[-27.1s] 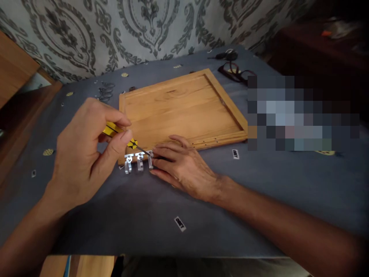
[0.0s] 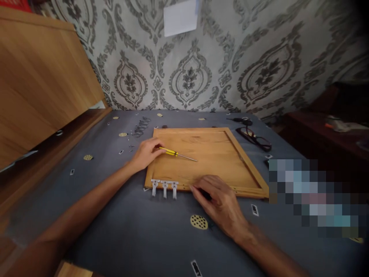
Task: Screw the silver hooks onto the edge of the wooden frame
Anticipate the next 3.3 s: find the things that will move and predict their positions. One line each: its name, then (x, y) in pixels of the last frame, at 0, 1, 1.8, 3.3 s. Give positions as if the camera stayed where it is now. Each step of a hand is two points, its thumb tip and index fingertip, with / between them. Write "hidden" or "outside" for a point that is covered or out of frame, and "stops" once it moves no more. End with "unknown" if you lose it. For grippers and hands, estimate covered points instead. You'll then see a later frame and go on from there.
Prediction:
silver hook strip: (138, 132) (138, 132) (133, 135) (181, 237)
right hand: (192, 184)/(194, 194) (194, 183)/(193, 193) (194, 184)/(192, 193) (209, 253)/(193, 240)

